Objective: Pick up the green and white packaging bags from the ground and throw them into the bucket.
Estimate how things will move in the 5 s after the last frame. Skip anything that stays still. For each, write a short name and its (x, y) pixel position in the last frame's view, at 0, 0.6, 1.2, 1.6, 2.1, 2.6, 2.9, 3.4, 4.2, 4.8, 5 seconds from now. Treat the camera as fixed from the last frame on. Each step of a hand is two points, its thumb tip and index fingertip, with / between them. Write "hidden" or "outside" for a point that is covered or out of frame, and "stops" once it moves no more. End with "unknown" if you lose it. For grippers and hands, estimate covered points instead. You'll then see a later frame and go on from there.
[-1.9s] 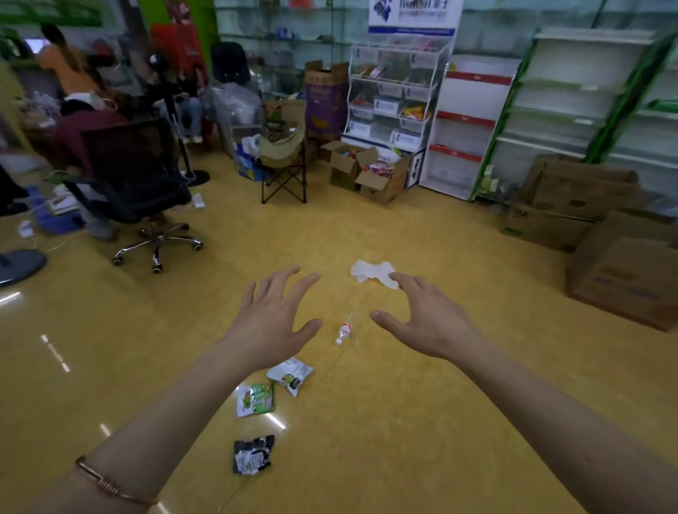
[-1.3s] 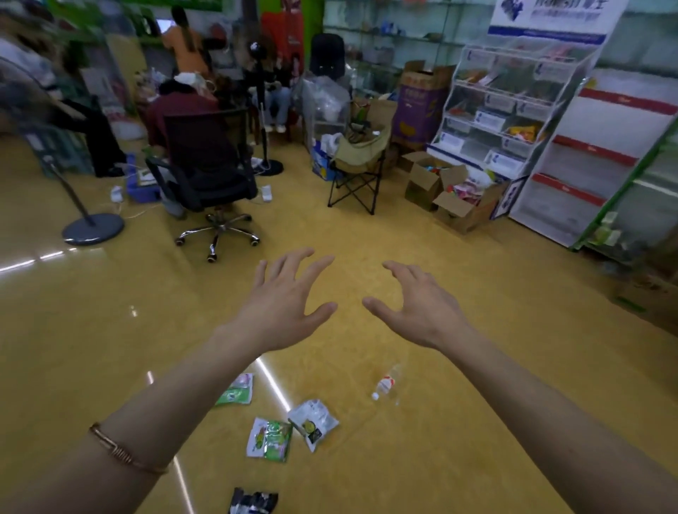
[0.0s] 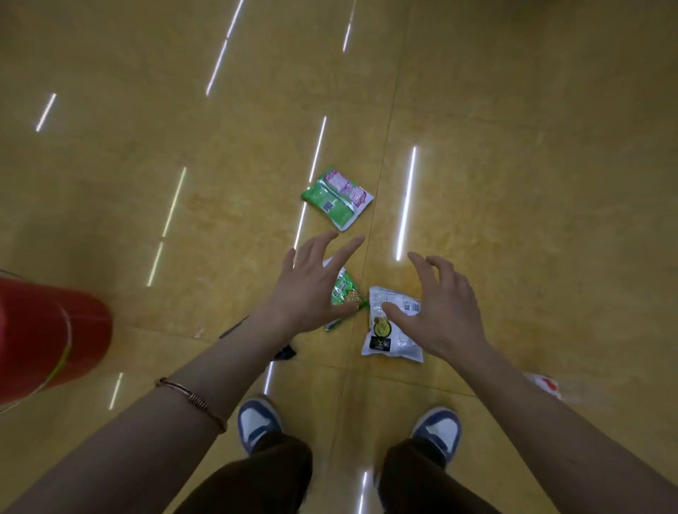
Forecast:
green and white snack bag with starburst picture: (342, 293) (342, 293) (342, 293) (339, 300) (341, 302) (336, 290) (336, 272) (314, 282) hidden hidden hidden
white snack bag: (393, 325) (393, 325) (393, 325) (392, 327) (392, 330) (387, 321) (381, 287) (390, 296) hidden hidden hidden
left hand: (358, 303)/(358, 231) (349, 309)/(350, 258) (346, 325)/(350, 275) (341, 325)/(347, 282) (339, 325)/(351, 286) (335, 308)/(341, 269) (336, 292)/(337, 250) (313, 315)/(308, 243) unknown
right hand: (384, 300)/(412, 249) (360, 294)/(370, 259) (371, 332)/(382, 284) (382, 350)/(376, 293) (388, 341)/(389, 300) (379, 324)/(391, 295) (375, 290)/(391, 261) (381, 299)/(402, 256) unknown

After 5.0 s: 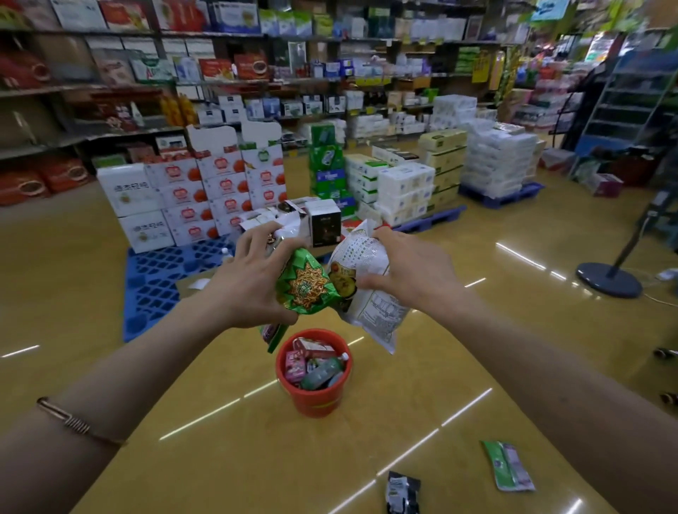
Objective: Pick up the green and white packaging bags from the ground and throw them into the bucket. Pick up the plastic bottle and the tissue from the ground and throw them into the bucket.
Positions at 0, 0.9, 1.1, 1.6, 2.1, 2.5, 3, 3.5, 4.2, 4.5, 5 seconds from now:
green and white snack bag with starburst picture: (300, 283) (277, 206) (284, 197) (300, 199) (301, 258) (298, 310) (297, 330) (297, 324) (297, 324) (297, 324) hidden
white snack bag: (367, 284) (312, 210) (321, 206) (327, 216) (318, 288) (310, 337) (304, 361) (306, 356) (306, 356) (306, 356) hidden
left hand: (301, 316)/(306, 239) (279, 235)/(285, 195) (285, 226)/(292, 189) (302, 229)/(318, 206) (301, 291)/(319, 275) (297, 342)/(307, 325) (288, 361)/(311, 343) (288, 361)/(314, 338) (358, 271)/(375, 265) (355, 245)/(381, 236) (331, 287)/(374, 278)
right hand: (351, 273)/(368, 228) (307, 213)/(320, 193) (317, 209)/(330, 192) (333, 220)/(349, 211) (323, 288)/(340, 288) (312, 338)/(324, 336) (311, 361)/(319, 352) (311, 350)/(326, 345) (374, 269)/(395, 270) (366, 260)/(398, 261) (323, 329)/(374, 349)

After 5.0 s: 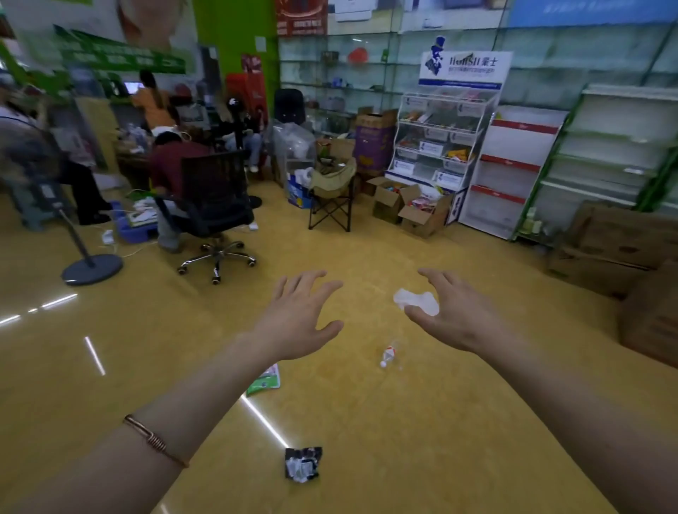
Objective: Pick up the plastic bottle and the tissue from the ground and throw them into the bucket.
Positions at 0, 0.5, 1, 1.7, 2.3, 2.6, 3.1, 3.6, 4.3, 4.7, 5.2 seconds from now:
clear plastic bottle with red label: (389, 354) (389, 354) (389, 354) (389, 354) (389, 354) (389, 354) (389, 354) (389, 354) (385, 343) (394, 315) (405, 305)
left hand: (345, 318)/(344, 276) (494, 279)/(485, 245) (506, 242)/(500, 217) (464, 206)/(458, 191) (446, 209)/(434, 194) (429, 215)/(417, 201) (416, 249)/(400, 235) (410, 326)/(394, 306) (393, 342)/(380, 332) (400, 316)/(391, 305) (411, 306)/(401, 301)
right hand: (404, 302)/(416, 263) (535, 271)/(541, 239) (547, 235)/(556, 213) (491, 199)/(493, 187) (460, 196)/(452, 187) (438, 201)/(430, 194) (418, 232)/(408, 228) (405, 301)/(395, 296) (394, 319)/(383, 312) (400, 299)/(393, 292) (416, 295)/(411, 287)

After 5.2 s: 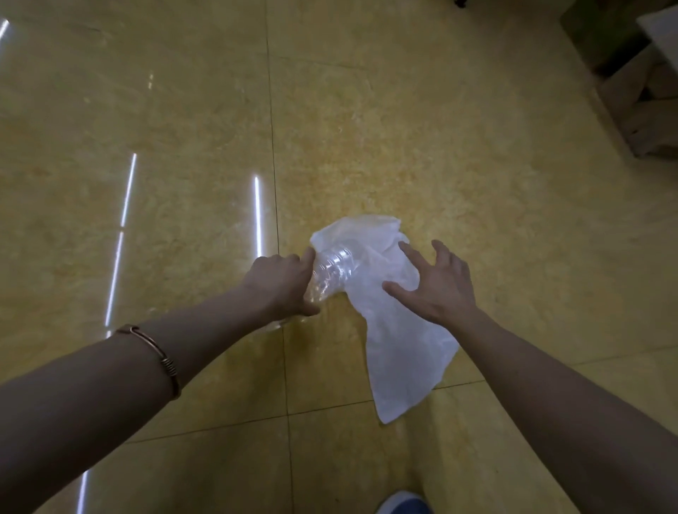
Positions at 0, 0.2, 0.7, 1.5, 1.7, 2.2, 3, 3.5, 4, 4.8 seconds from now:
clear plastic bottle with red label: (317, 279) (309, 283) (278, 281) (204, 294) (159, 341) hidden hidden hidden hidden hidden
white tissue: (396, 316) (396, 316) (360, 332) (317, 342) (309, 371) hidden hidden hidden hidden hidden
left hand: (320, 302)/(306, 253) (318, 309)/(298, 260) (289, 299)/(270, 246) (220, 311)/(195, 252) (175, 360)/(147, 292) unknown
right hand: (384, 281)/(403, 239) (354, 319)/(387, 248) (362, 302)/(359, 301) (308, 294)/(298, 283) (290, 312)/(296, 319) unknown

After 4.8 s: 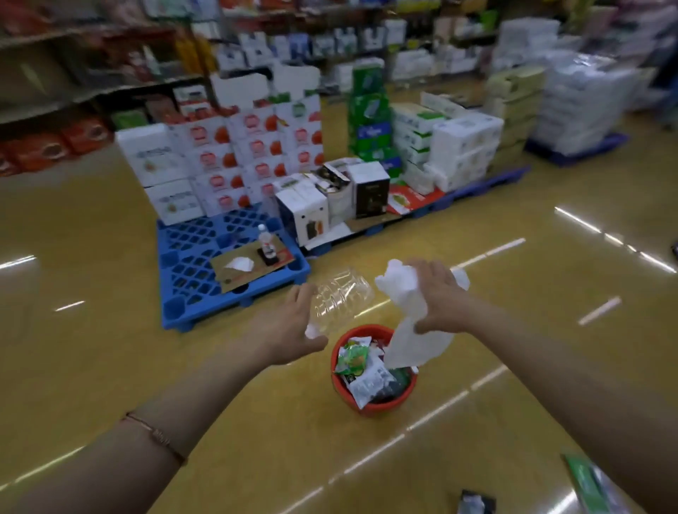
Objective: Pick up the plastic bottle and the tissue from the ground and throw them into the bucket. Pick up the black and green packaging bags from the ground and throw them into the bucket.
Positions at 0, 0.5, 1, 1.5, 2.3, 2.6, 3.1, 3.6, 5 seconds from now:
clear plastic bottle with red label: (323, 313) (357, 250) (375, 245) (387, 291) (390, 346) (390, 350) (377, 346) stops
white tissue: (413, 316) (416, 258) (416, 263) (399, 325) (391, 372) (393, 368) (388, 362) stops
left hand: (331, 334)/(317, 288) (358, 265)/(359, 232) (378, 252)/(377, 232) (385, 301)/(409, 282) (374, 353)/(393, 344) (373, 356)/(393, 348) (393, 334)/(413, 333) (456, 257)/(482, 260) outside
right hand: (417, 327)/(409, 263) (432, 247)/(427, 238) (433, 259)/(434, 256) (408, 326)/(419, 324) (372, 364)/(379, 367) (374, 361)/(387, 363) (405, 334)/(421, 339) (484, 274)/(521, 282) outside

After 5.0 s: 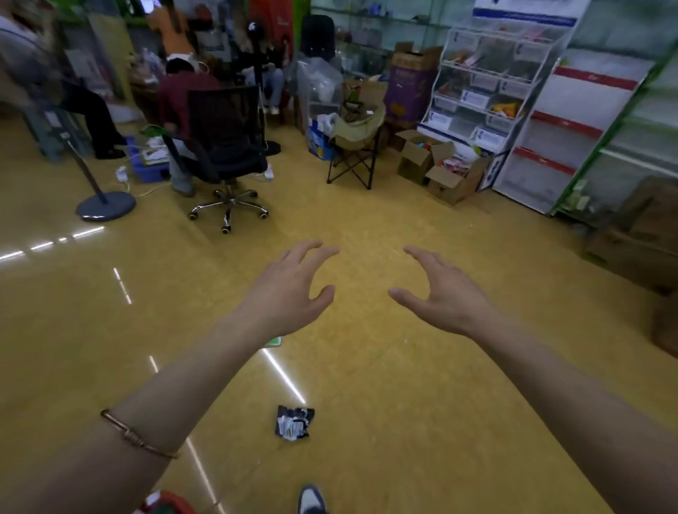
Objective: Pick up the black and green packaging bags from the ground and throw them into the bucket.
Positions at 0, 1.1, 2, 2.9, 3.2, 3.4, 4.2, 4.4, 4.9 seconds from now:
black snack bag: (295, 422) (295, 422) (295, 422) (295, 422) (294, 412) (274, 400) (269, 356) (265, 364) (263, 382)
green and pink snack bag: (273, 341) (273, 341) (273, 341) (273, 341) (273, 341) (273, 341) (273, 341) (263, 339) (258, 353)
left hand: (336, 283)/(340, 242) (247, 184)/(228, 170) (256, 337)/(226, 343) (299, 407)/(270, 422) (302, 408)/(277, 412) (281, 397)/(263, 402) (273, 357)/(258, 355) (271, 364)/(254, 364) (270, 381)/(253, 383)
right hand: (389, 286)/(403, 240) (263, 171)/(247, 155) (250, 313)/(223, 315) (271, 403)/(251, 412) (277, 397)/(255, 407) (264, 385)/(243, 389) (266, 346)/(249, 331) (268, 350)/(248, 341) (262, 351)/(250, 355)

